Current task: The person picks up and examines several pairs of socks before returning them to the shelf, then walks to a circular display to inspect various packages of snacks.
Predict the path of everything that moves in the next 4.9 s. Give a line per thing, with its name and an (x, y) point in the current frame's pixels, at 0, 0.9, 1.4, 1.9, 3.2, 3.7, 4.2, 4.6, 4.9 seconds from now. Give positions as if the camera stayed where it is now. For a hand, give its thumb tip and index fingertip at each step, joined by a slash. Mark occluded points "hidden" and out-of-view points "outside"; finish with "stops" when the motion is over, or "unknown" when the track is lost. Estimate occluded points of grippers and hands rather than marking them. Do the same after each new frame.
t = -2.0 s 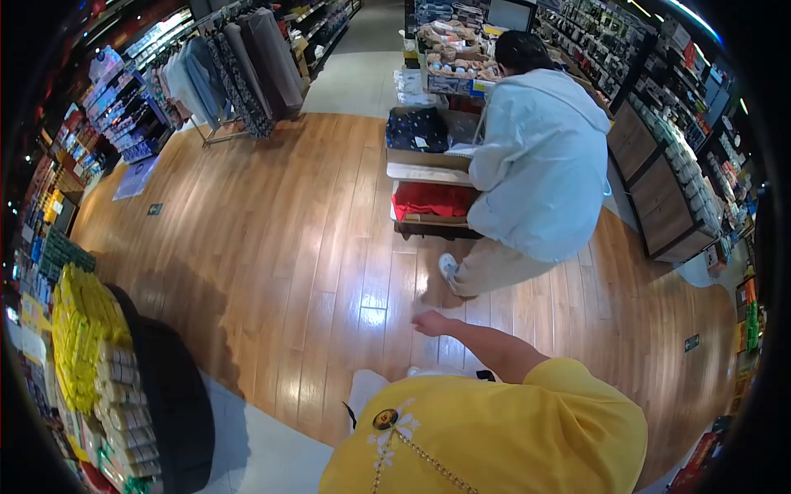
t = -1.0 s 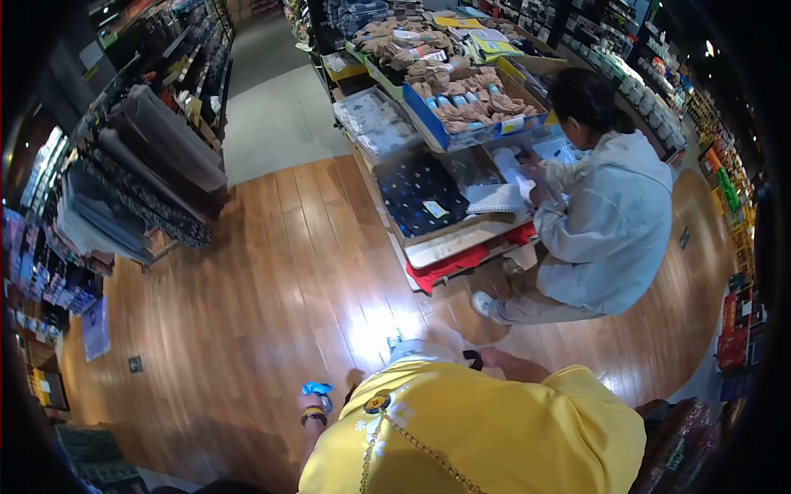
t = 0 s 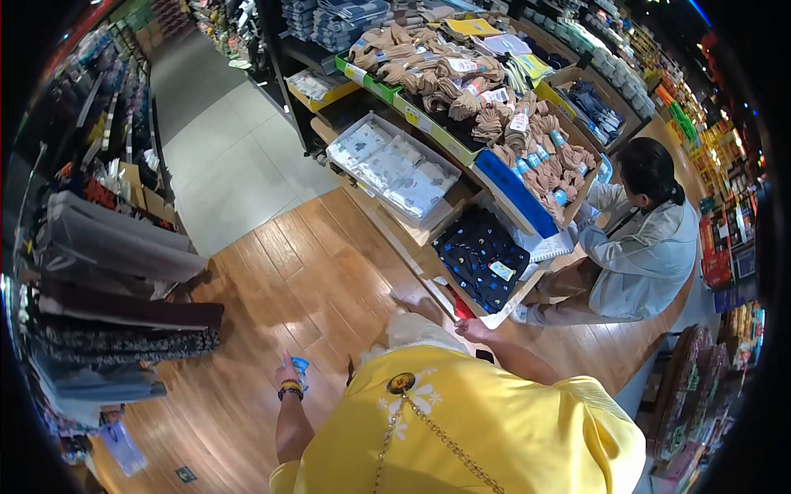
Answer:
white bag with blue trim: (300, 369) (325, 172) (353, 100) (368, 93) (387, 116) (380, 118) (378, 114) (378, 105) (384, 107)
beige sock bundle with orange and white band: hidden (452, 57) (466, 55) (454, 53) (446, 81) (435, 82) (429, 80) (434, 77) (439, 81)
left hand: (285, 350)/(300, 365) (315, 157)/(324, 161) (357, 82)/(363, 94) (374, 81)/(394, 82) (393, 107)/(407, 89) (386, 111)/(399, 90) (382, 107)/(392, 86) (383, 105)/(395, 82) (383, 111)/(397, 90)
right hand: (454, 333)/(455, 326) (471, 79)/(470, 79) (454, 57)/(490, 65) (473, 71)/(463, 64) (475, 81)/(477, 82) (481, 90)/(481, 85) (473, 88)/(470, 87) (475, 96)/(473, 94) (477, 91)/(477, 91)

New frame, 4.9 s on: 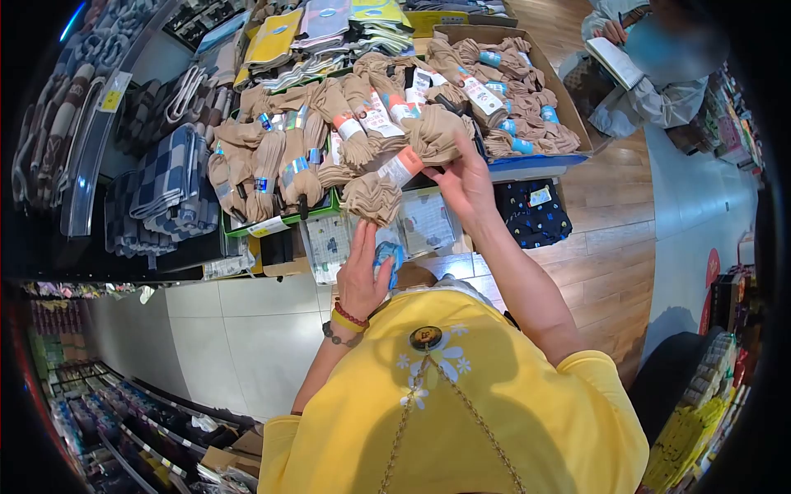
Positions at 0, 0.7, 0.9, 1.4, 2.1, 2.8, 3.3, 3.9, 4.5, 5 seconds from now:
white bag with blue trim: (388, 259) (398, 281) (377, 284) (401, 283) (399, 288) (392, 293) (382, 297) (402, 289) (398, 286) (396, 268)
beige sock bundle with orange and white band: (402, 167) (420, 155) (483, 127) (369, 194) (407, 217) (371, 222) (398, 229) (403, 220) (395, 213) (410, 196)
left hand: (388, 261)/(369, 225) (396, 271)/(386, 233) (370, 274)/(359, 232) (391, 266)/(377, 197) (391, 273)/(368, 207) (377, 272)/(366, 210) (365, 279)/(354, 211) (397, 268)/(381, 202) (385, 257)/(381, 200) (367, 226)/(384, 163)
right hand: (459, 134)/(443, 125) (460, 104)/(451, 90) (470, 56)/(462, 47) (355, 175)/(358, 154) (390, 159)/(390, 161) (375, 197)/(378, 177) (401, 176)/(400, 170) (395, 170)/(392, 171) (398, 186)/(399, 183) (434, 242)/(421, 201)

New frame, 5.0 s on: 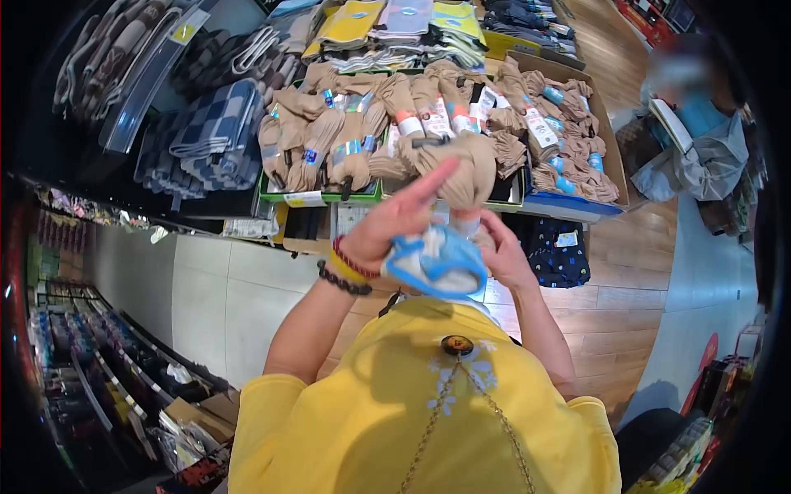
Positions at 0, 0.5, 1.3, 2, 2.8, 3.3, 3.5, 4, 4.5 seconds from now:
white bag with blue trim: (436, 264) (410, 229) (433, 263) (396, 293) (390, 293) (389, 289) (422, 284) (392, 285) (352, 299)
beige sock bundle with orange and white band: (462, 201) (464, 167) (472, 182) (471, 116) (469, 116) (534, 136) (517, 156) (552, 145) (494, 111)
left hand: (424, 216)/(447, 164) (401, 193)/(414, 142) (436, 244)/(439, 180) (390, 271)/(394, 235) (381, 272)/(386, 243) (382, 265)/(389, 235) (419, 258)/(431, 217) (381, 260)/(391, 233) (328, 282)/(334, 261)
right hand: (469, 252)/(465, 211) (519, 183)/(508, 168) (513, 193)/(520, 174) (505, 165)/(492, 149) (453, 119)/(479, 97) (534, 82)/(521, 86) (541, 98)/(523, 93) (564, 84)/(549, 87) (477, 91)/(487, 79)

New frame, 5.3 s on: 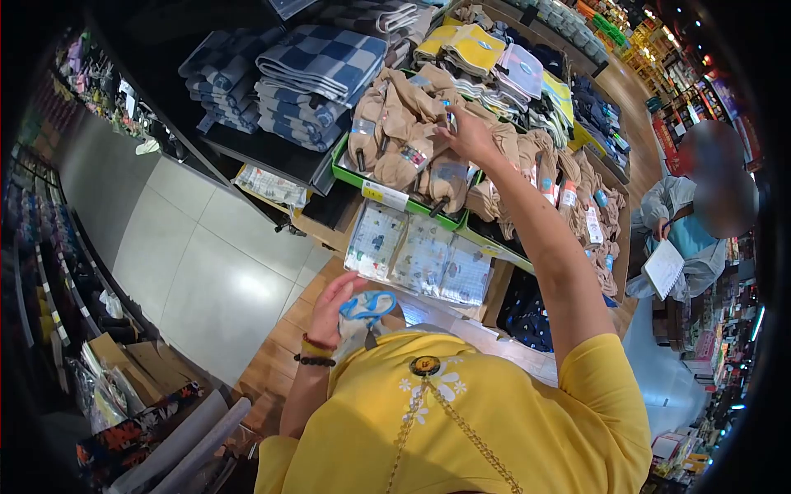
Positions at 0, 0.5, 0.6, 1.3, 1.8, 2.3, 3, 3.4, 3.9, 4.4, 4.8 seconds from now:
white bag with blue trim: (366, 309) (332, 302) (339, 296) (426, 304) (505, 334) (526, 372) (532, 267) (504, 256) (498, 253) (498, 252) (475, 254)
beige sock bunch with shiny purple band and holographic label: (413, 154) (416, 149) (421, 139) (514, 212) (549, 275) (558, 302) (544, 188) (507, 192) (496, 186) (504, 177) (514, 195)
left hand: (348, 285)/(356, 274) (313, 281)/(321, 271) (320, 271)/(330, 262) (426, 277)/(439, 246) (510, 313)/(522, 273) (538, 353)/(541, 311) (534, 248)/(534, 207) (506, 232)/(509, 203) (502, 227)/(506, 197) (498, 225)/(504, 199) (473, 227)/(480, 200)
right hand: (437, 132)/(450, 111) (436, 107)/(437, 103) (452, 99)/(451, 91) (558, 229)/(567, 206) (593, 308)/(587, 281) (594, 326)/(593, 301) (593, 210)/(585, 192) (568, 193)/(567, 193) (536, 170)/(544, 160) (521, 202)/(526, 194) (503, 225)/(491, 200)

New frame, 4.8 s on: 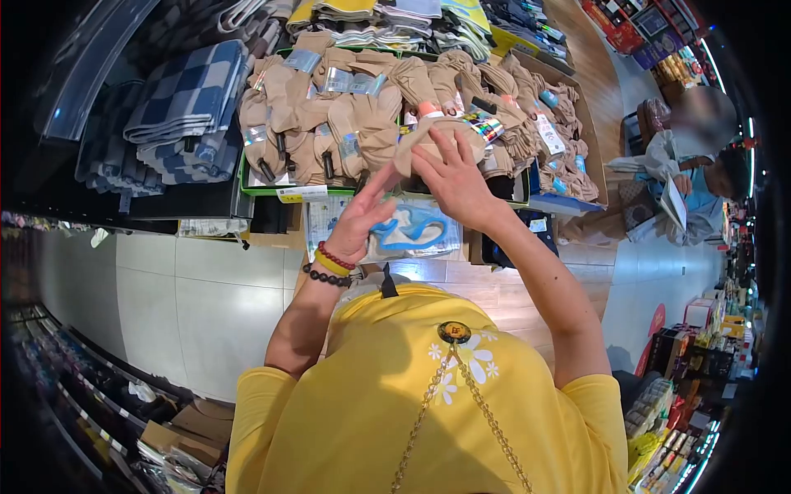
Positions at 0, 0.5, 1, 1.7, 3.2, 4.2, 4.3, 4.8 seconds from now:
white bag with blue trim: (410, 231) (406, 227) (399, 229) (397, 228) (416, 272) (438, 336) (446, 335) (456, 343)
beige sock bunch with shiny purple band and holographic label: (438, 141) (424, 141) (428, 141) (419, 141) (462, 218) (479, 289) (481, 291) (493, 295)
left hand: (394, 205)/(397, 164) (390, 202)/(386, 163) (384, 203)/(386, 169) (383, 201)/(378, 163) (405, 250)/(409, 209) (437, 325)/(426, 276) (443, 327)/(434, 277) (456, 334)/(447, 285)
right hand: (436, 179)/(409, 159) (435, 197)/(416, 170) (494, 151)/(490, 154) (473, 135)/(474, 146) (494, 246)/(493, 218) (522, 284)/(510, 270) (531, 279)/(514, 265) (536, 291)/(530, 271)

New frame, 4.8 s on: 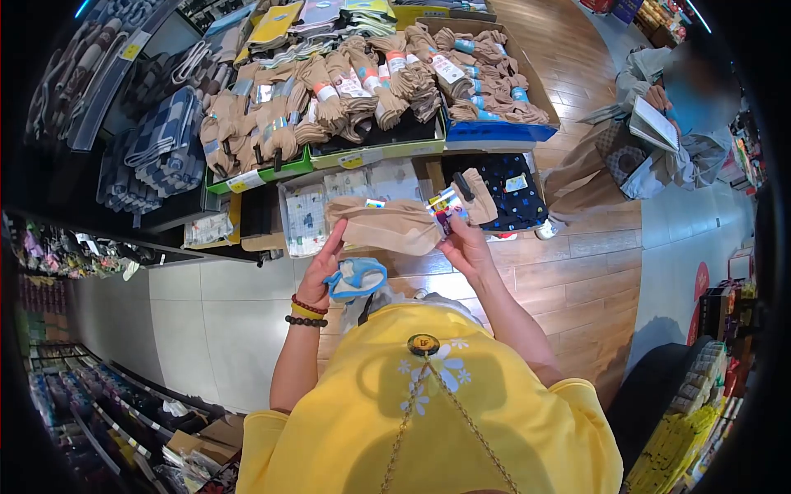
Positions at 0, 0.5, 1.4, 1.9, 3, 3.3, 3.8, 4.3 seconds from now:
white bag with blue trim: (356, 279) (354, 282) (362, 288) (353, 292) (360, 287) (347, 292) (287, 290) (262, 278)
beige sock bunch with shiny purple band and holographic label: (391, 225) (386, 226) (395, 239) (382, 246) (379, 237) (358, 210) (265, 92) (237, 48)
left hand: (333, 259)/(344, 224) (328, 263)/(344, 225) (341, 270)/(350, 233) (331, 274)/(340, 241) (339, 268)/(349, 245) (325, 272)/(335, 249) (266, 277)/(275, 258) (239, 267)/(251, 254)
right hand: (452, 216)/(446, 198) (433, 225)/(432, 216) (468, 213)/(442, 209) (447, 219)/(424, 219) (396, 214)/(391, 209) (380, 173)/(372, 168) (288, 51)/(287, 46) (244, 22)/(246, 13)

